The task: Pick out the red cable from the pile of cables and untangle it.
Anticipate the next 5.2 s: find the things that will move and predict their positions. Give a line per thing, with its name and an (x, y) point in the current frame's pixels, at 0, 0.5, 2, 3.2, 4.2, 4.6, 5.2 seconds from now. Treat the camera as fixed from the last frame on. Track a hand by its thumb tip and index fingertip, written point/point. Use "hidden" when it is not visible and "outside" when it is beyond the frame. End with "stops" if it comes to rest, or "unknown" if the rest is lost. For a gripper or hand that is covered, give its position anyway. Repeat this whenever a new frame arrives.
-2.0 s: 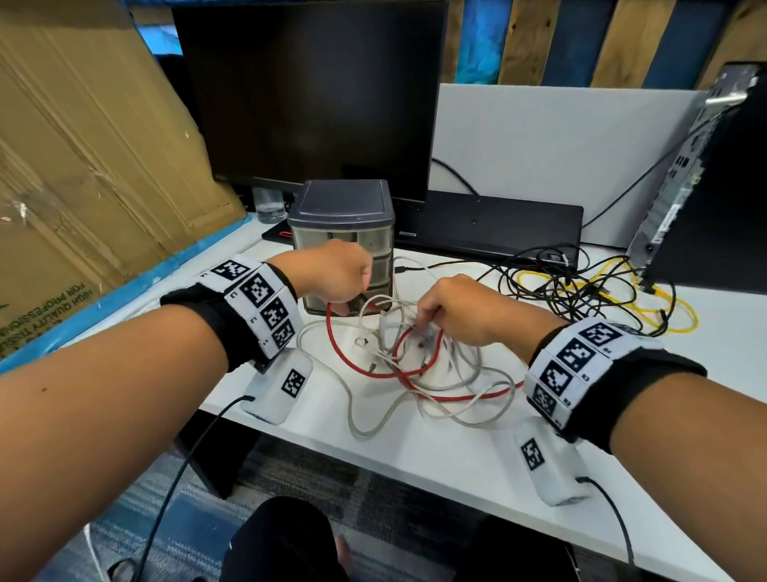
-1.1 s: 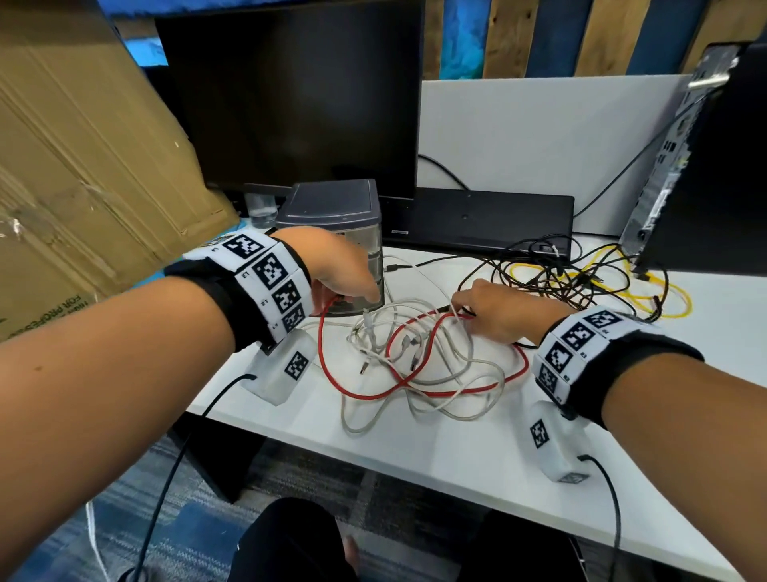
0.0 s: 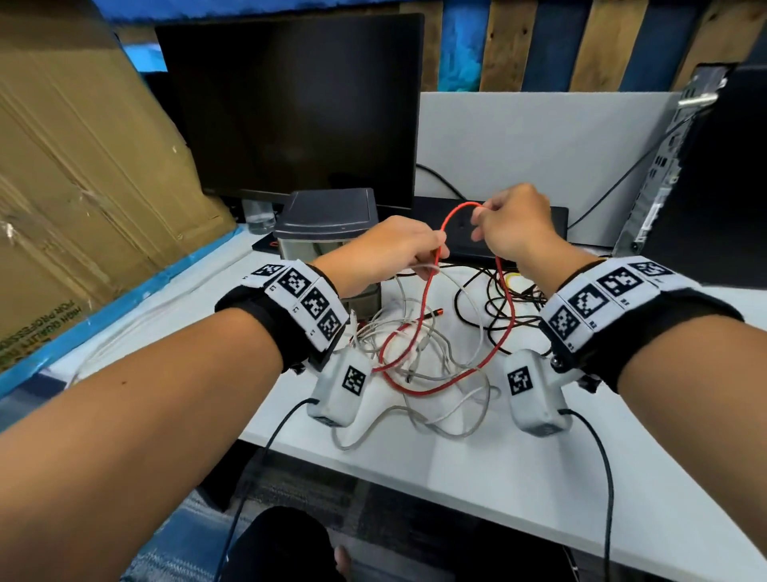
red cable: (434, 266) (445, 417) (559, 304) (526, 332) (499, 309) (471, 310) (452, 290)
white cable: (378, 418) (378, 418) (378, 418) (394, 413) (402, 407) (402, 407) (399, 382)
light grey cable: (431, 372) (426, 379) (429, 379) (438, 380) (420, 391) stops
left hand: (438, 240)/(448, 257) (423, 251)/(426, 268) (420, 285)/(421, 293) (443, 309)/(436, 315) (398, 264)/(397, 279) (374, 246)/(376, 263) (364, 255)/(373, 265)
right hand: (480, 210)/(475, 225) (429, 234)/(434, 260) (555, 139)/(537, 125) (435, 286)/(432, 294) (499, 327)/(475, 319) (492, 345)/(439, 300) (450, 289)/(440, 230)

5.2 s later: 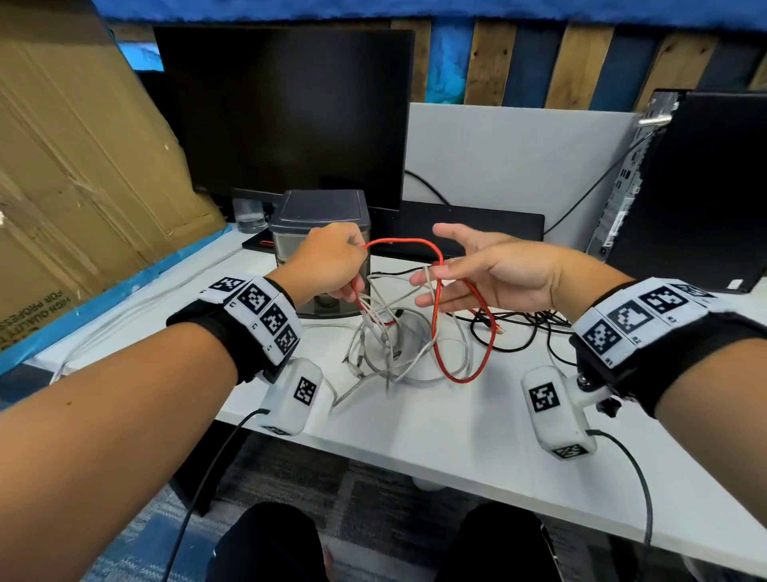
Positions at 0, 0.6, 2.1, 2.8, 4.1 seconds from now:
red cable: (439, 282) (445, 288) (447, 347) (473, 127) (482, 274)
white cable: (389, 366) (389, 366) (420, 311) (377, 326) (387, 362)
left hand: (357, 249)/(365, 258) (373, 265)/(377, 270) (446, 261)/(414, 253) (399, 249)/(404, 207) (388, 339)/(396, 304)
right hand: (437, 278)/(428, 227) (455, 292)/(419, 233) (449, 283)/(427, 290) (505, 130)/(486, 136) (489, 296)/(482, 273)

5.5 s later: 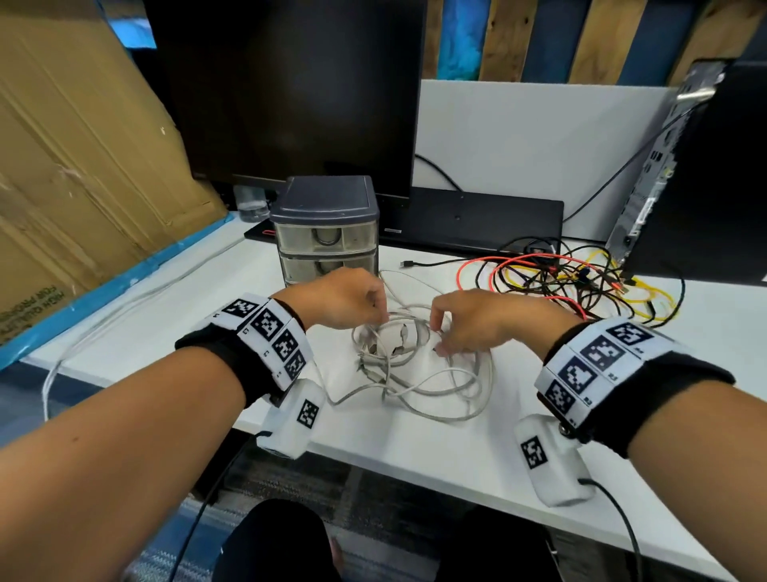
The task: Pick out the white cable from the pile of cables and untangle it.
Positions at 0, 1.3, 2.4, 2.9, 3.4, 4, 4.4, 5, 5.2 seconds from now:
white cable: (389, 378) (379, 403) (442, 434) (412, 218) (398, 179) (395, 198) (396, 190) (394, 165) (411, 146)
light grey cable: (425, 366) (405, 353) (425, 373) stops
left hand: (385, 316)/(383, 318) (359, 327)/(364, 324) (408, 410)/(409, 398) (380, 163)/(384, 174) (319, 104)/(327, 115) (324, 169)/(334, 183) (346, 159)/(356, 173) (371, 76)/(387, 84) (368, 26)/(394, 24)
right hand: (437, 352)/(436, 334) (413, 290)/(417, 297) (435, 310)/(426, 315) (406, 264)/(415, 292) (440, 239)/(440, 283) (443, 194)/(423, 226) (447, 169)/(424, 189) (373, 253)/(360, 238) (360, 237)/(360, 268)

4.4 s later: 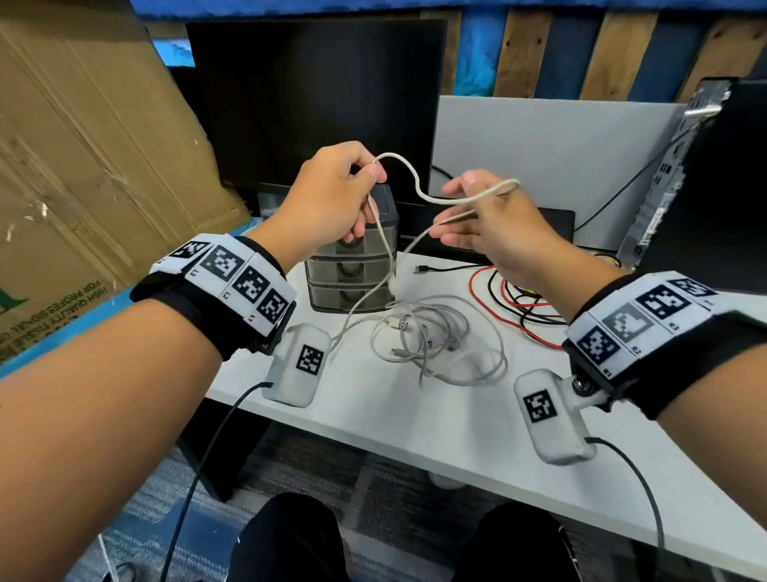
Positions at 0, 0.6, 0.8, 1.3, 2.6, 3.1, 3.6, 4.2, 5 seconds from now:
white cable: (422, 194) (424, 173) (444, 157) (441, 120) (573, 162) (519, 285) (538, 290) stops
white cable: (425, 336) (425, 336) (425, 336) (425, 336) (446, 348) (445, 351) (445, 348) (432, 365) (434, 347)
light grey cable: (446, 342) (446, 342) (446, 342) (446, 342) (472, 344) (469, 347) (466, 346) (454, 372) (446, 371)
left hand: (373, 168)/(381, 180) (400, 95)/(413, 102) (400, 53)/(422, 51) (337, 11)/(357, 12) (449, 328)/(447, 324) (419, 350)/(437, 322) (448, 307)/(446, 326) (415, 322)/(413, 332) (405, 351)/(422, 345)
right hand: (464, 178)/(443, 196) (396, 254)/(383, 239) (383, 238)/(384, 267) (451, 161)/(436, 181) (573, 175)/(565, 184) (536, 312)/(529, 314) (516, 277)/(509, 283) (452, 351)/(438, 349) (458, 293)/(462, 306)

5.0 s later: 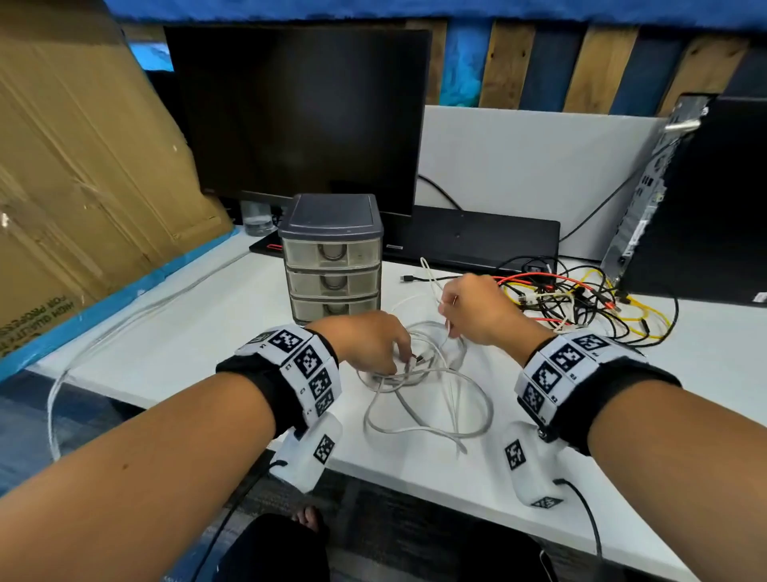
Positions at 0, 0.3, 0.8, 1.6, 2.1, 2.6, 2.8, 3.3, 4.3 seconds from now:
white cable: (419, 366) (428, 259) (429, 269) (441, 343) (448, 255) (498, 215) (503, 210) (437, 242) (524, 162)
light grey cable: (431, 390) (440, 391) (434, 377) (446, 373) stops
left hand: (390, 368)/(408, 360) (393, 366)/(407, 357) (387, 325)/(404, 323) (431, 330)/(416, 336) (443, 202)/(451, 201) (418, 258)/(423, 231) (405, 266)/(417, 278) (386, 157)/(396, 124) (446, 368)/(453, 351)
right hand: (444, 306)/(449, 320) (462, 257)/(459, 271) (473, 224)/(458, 223) (436, 290)/(419, 306) (425, 302)/(427, 336) (513, 141)/(472, 182) (551, 116)/(502, 153) (416, 357)/(393, 343) (508, 145)/(489, 171)

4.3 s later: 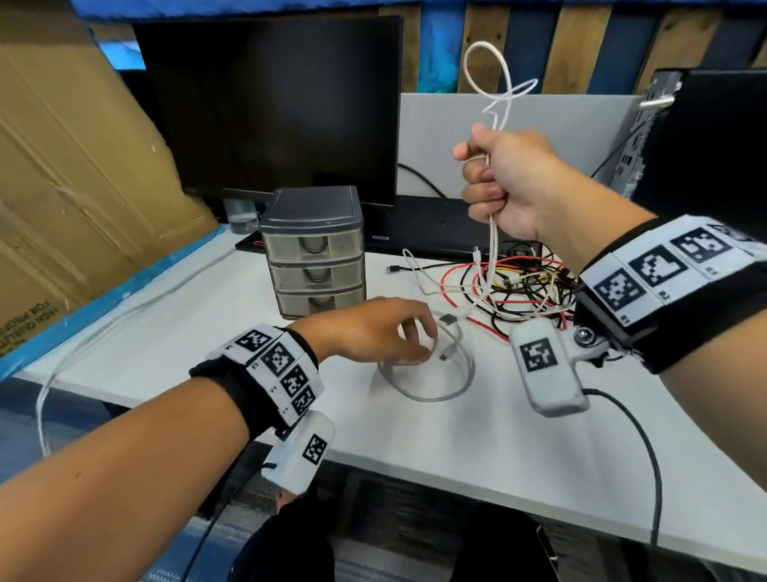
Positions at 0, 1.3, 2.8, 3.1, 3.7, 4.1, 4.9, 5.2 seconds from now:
white cable: (494, 144) hidden (484, 325) stops
light grey cable: (428, 360) (384, 311) (376, 404) (340, 418) (367, 339) (345, 390) (347, 373) (346, 366)
left hand: (429, 354)/(436, 337) (376, 253)/(399, 256) (361, 362)/(381, 403) (395, 407)/(402, 368) (284, 322)/(327, 332) (296, 310)/(334, 301) (327, 320)/(360, 320) (328, 328)/(355, 327)
right hand: (478, 128)/(461, 155) (430, 288)/(431, 242) (377, 375)/(356, 375) (371, 362)/(369, 352) (376, 344)/(374, 355) (348, 409)/(359, 433) (364, 362)/(370, 403) (358, 395)/(367, 419)

